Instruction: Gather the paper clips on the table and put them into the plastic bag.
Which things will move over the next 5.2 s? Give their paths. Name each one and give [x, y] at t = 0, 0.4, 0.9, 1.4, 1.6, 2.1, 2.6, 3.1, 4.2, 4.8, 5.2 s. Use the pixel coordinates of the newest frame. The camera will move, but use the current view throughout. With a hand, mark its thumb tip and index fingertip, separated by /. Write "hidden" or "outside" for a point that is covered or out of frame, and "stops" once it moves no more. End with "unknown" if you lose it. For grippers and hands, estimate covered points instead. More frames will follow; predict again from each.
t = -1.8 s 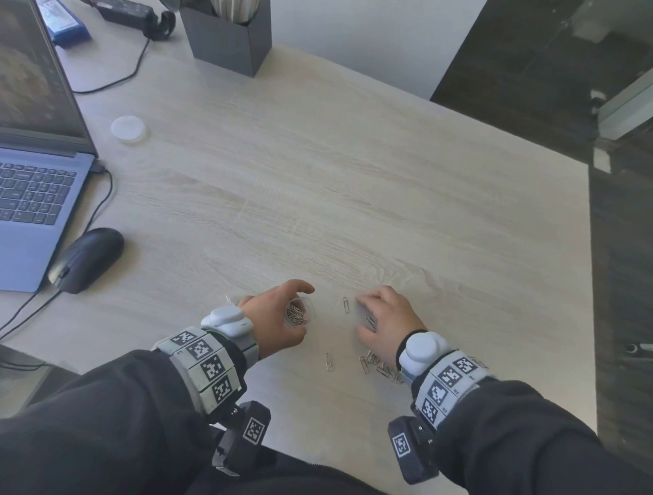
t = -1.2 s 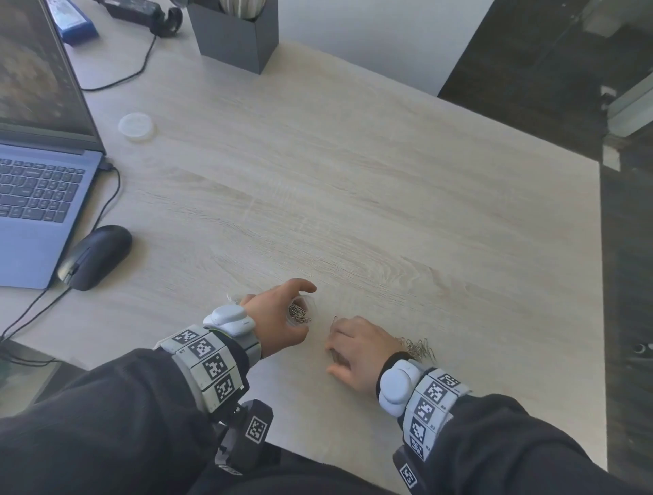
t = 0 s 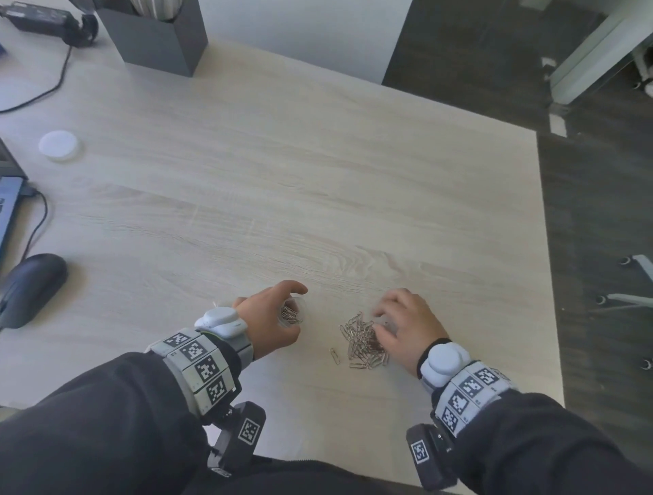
clear plastic bag: [291, 310] [311, 312] [315, 310] [316, 312] [313, 313] [302, 310] [269, 289] [242, 251] [310, 292] [310, 301] [309, 303]
bunch of metal paper clips: [362, 343] [373, 341] [366, 330] [360, 328] [340, 308] [307, 310] [351, 342] [351, 342] [351, 342] [353, 333] [345, 332]
left hand: [297, 328]/[303, 290] [318, 328]/[326, 293] [321, 323]/[329, 289] [325, 328]/[324, 300] [322, 326]/[326, 304] [312, 325]/[318, 294] [291, 310]/[284, 267] [254, 273]/[258, 255] [322, 311]/[322, 281] [321, 320]/[319, 289] [320, 322]/[319, 291]
right hand: [374, 326]/[373, 316] [363, 374]/[377, 325] [379, 329]/[373, 324] [368, 319]/[363, 317] [332, 313]/[324, 309] [323, 328]/[306, 314] [284, 304]/[271, 299] [259, 264]/[247, 265] [399, 310]/[396, 285] [342, 357]/[352, 302] [344, 343]/[343, 327]

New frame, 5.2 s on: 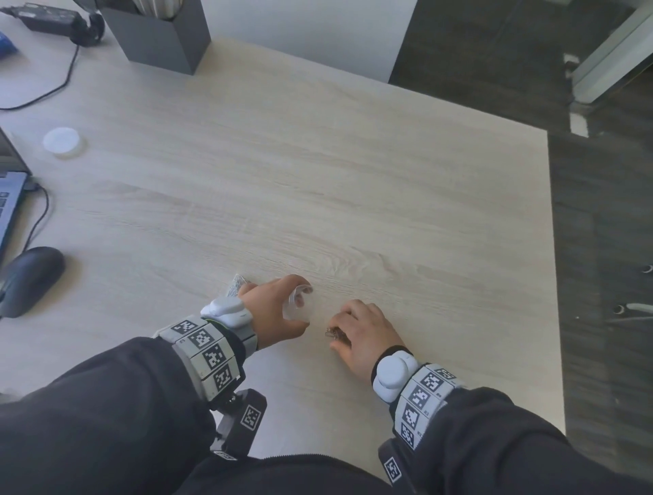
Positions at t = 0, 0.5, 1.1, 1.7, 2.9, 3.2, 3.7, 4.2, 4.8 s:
clear plastic bag: [297, 303] [299, 307] [301, 308] [302, 304] [308, 310] [309, 311] [310, 311] [312, 310] [327, 309]
bunch of metal paper clips: [336, 334] [362, 340] [322, 301] [364, 350] [353, 351] [353, 346] [367, 336] [343, 304] [384, 348]
left hand: [306, 323]/[309, 292] [309, 326]/[312, 294] [310, 325]/[314, 298] [311, 323]/[317, 289] [317, 329]/[322, 297] [318, 329]/[323, 298] [320, 330]/[324, 297] [321, 329]/[325, 297] [336, 327]/[342, 297]
right hand: [332, 345]/[332, 329] [371, 320]/[364, 317] [310, 307]/[306, 304] [369, 322]/[361, 294] [360, 363]/[351, 345] [361, 346]/[358, 346] [370, 330]/[366, 329] [330, 308]/[324, 303] [386, 373]/[389, 321]

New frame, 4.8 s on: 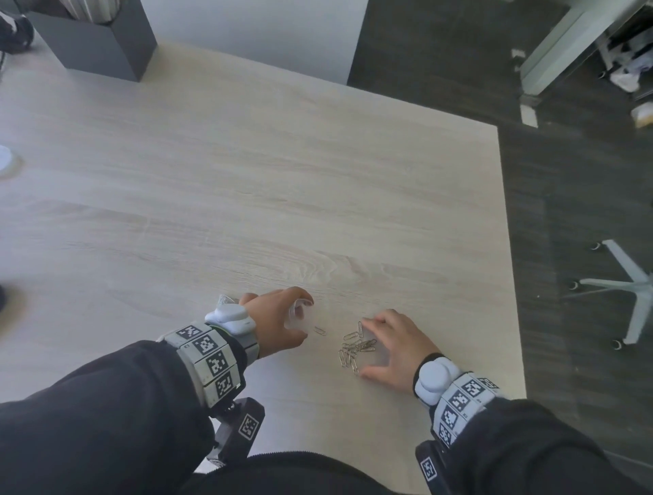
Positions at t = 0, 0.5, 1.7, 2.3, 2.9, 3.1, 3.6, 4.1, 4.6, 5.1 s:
clear plastic bag: [297, 316] [297, 317] [293, 323] [302, 322] [299, 321] [298, 320] [297, 322] [295, 324] [284, 324] [276, 322]
bunch of metal paper clips: [356, 350] [345, 353] [354, 348] [361, 346] [352, 342] [355, 339] [343, 351] [337, 351] stops
left hand: [306, 335]/[312, 303] [308, 335]/[312, 305] [303, 339]/[308, 309] [311, 340]/[316, 310] [307, 337]/[312, 309] [305, 336]/[310, 307] [305, 339]/[310, 310] [303, 344]/[309, 313] [292, 345]/[299, 313] [284, 340]/[290, 311]
right hand: [359, 374]/[360, 322] [355, 357]/[350, 349] [370, 321]/[366, 320] [365, 359]/[363, 332] [361, 346]/[363, 348] [355, 344]/[364, 334] [360, 350]/[359, 352] [344, 340]/[344, 343] [347, 319]/[345, 321] [331, 335]/[332, 310]

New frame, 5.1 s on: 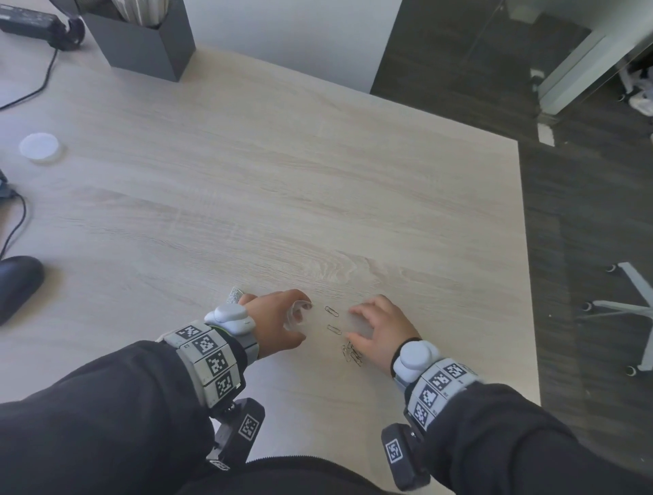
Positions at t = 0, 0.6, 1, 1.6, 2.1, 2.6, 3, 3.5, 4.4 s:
clear plastic bag: [296, 316] [293, 319] [296, 319] [306, 327] [316, 329] [321, 328] [328, 328] [330, 326] [349, 319]
bunch of metal paper clips: [352, 351] [350, 350] [353, 350] [350, 351] [342, 336] [365, 371] [361, 366] [365, 363] [359, 318]
left hand: [304, 334]/[309, 306] [301, 337]/[307, 309] [303, 335]/[307, 312] [313, 338]/[318, 312] [324, 348]/[329, 318] [329, 346]/[334, 314] [334, 342]/[340, 313] [339, 344]/[342, 314] [362, 335]/[361, 307]
right hand: [348, 333]/[349, 309] [352, 332]/[346, 336] [342, 361]/[352, 340] [360, 354]/[356, 354] [347, 343]/[344, 344] [368, 355]/[374, 353] [370, 368]/[366, 369] [361, 366]/[364, 364] [361, 323]/[350, 324]

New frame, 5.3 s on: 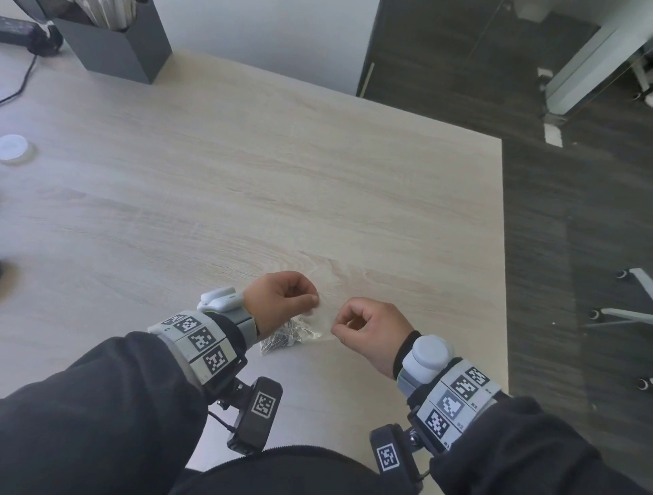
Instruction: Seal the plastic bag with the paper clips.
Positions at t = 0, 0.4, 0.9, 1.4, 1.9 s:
clear plastic bag: [298, 329] [309, 333] [305, 332] [293, 328] [272, 307]
bunch of metal paper clips: [286, 337] [296, 342] [296, 339] [280, 339] [258, 314]
left hand: [314, 298]/[315, 300] [323, 302]/[327, 306] [324, 298]/[324, 300] [298, 291]/[301, 294] [266, 279]/[267, 285]
right hand: [335, 328]/[340, 326] [329, 317]/[335, 310] [324, 304]/[328, 308] [310, 300]/[310, 303] [300, 300]/[300, 303]

